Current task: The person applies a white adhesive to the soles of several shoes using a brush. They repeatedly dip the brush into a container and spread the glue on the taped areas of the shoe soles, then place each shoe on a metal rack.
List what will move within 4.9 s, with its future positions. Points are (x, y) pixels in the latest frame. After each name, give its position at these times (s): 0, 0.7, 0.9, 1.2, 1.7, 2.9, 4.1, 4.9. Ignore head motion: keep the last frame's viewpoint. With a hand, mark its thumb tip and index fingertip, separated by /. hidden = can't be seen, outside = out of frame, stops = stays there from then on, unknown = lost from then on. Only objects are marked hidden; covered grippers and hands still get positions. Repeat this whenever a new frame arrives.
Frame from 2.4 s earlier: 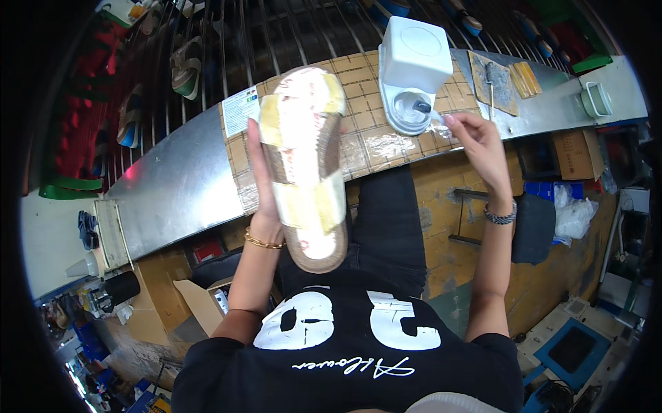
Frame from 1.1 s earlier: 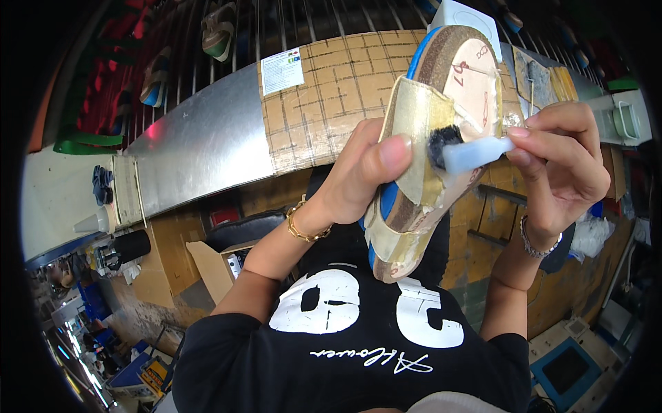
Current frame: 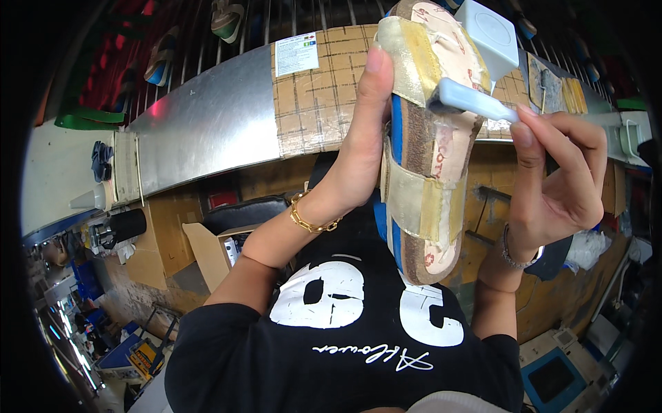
gold two-strap sandal on blue last: (429, 142) (438, 153) (441, 155) (412, 162) (365, 114) (374, 137) (482, 99) (473, 123)
glue brush with pale handle and black bristles: (478, 103) (471, 170) (472, 172) (465, 201) (454, 162) (442, 245) (486, 81) (515, 31)
left hand: (363, 37)/(446, 57) (341, 14)/(457, 51) (333, 15)/(447, 43) (323, 21)/(428, 33) (240, 60)/(332, 4) (346, 37)/(400, 38) (368, 46)/(425, 66) (392, 47)/(450, 77)
right hand: (511, 124)/(522, 105) (500, 167)/(501, 146) (501, 171)/(501, 148) (493, 204)/(495, 176) (482, 160)/(484, 137) (464, 218)/(460, 204) (508, 91)/(515, 75) (519, 78)/(483, 78)

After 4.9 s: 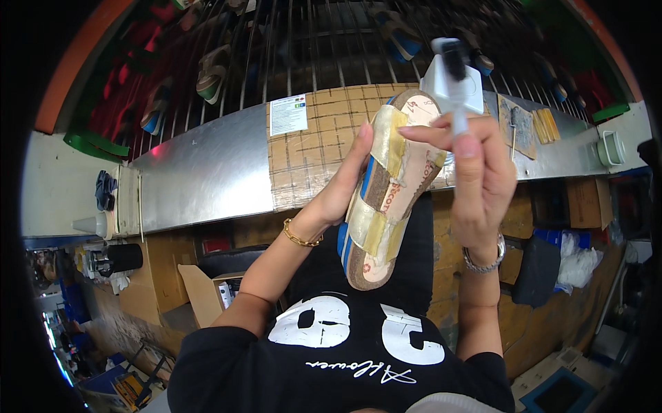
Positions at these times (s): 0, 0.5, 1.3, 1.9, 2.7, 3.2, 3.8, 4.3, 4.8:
gold two-strap sandal on blue last: (388, 189) (386, 185) (377, 172) (398, 188) (320, 84) (289, 44) (281, 48) stops
glue brush with pale handle and black bristles: (455, 93) (441, 170) (519, 134) (477, 118) (539, 144) (543, 154) (484, 148) (501, 158) (463, 146)
gold closed-toe buckle shoe on blue last: (399, 36) (399, 36) (399, 36) (399, 36) (399, 36) (399, 36) (377, 26) (352, 38) (331, 141)
left hand: (361, 118)/(415, 136) (361, 120)/(412, 132) (333, 150)/(382, 152) (380, 149)/(406, 177) (296, 68)/(325, 74) (266, 60)/(291, 59) (403, 44)/(380, 21) (314, 55)/(363, 62) (243, 146)/(304, 103)
right hand: (457, 135)/(431, 139) (450, 185)/(437, 190) (521, 139)/(523, 148) (480, 148)/(457, 146) (530, 145)/(539, 150) (531, 151)/(536, 155) (501, 162)/(497, 144) (508, 166)/(511, 158) (475, 153)/(477, 145)

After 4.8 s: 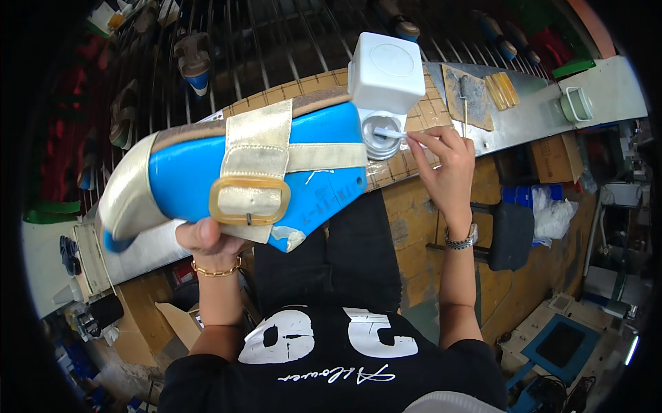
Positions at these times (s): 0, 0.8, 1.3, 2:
glue brush with pale handle and black bristles: (398, 134) (403, 131) (449, 102) (423, 138)
gold closed-toe buckle shoe on blue last: (236, 173) (218, 183) (308, 213) (369, 216)
left hand: (149, 211)/(202, 136) (242, 185)/(234, 158) (309, 193)/(263, 147) (334, 205)/(327, 173)
right hand: (414, 141)/(415, 131) (419, 143)/(418, 136) (470, 124)/(479, 109) (462, 159)/(472, 140)

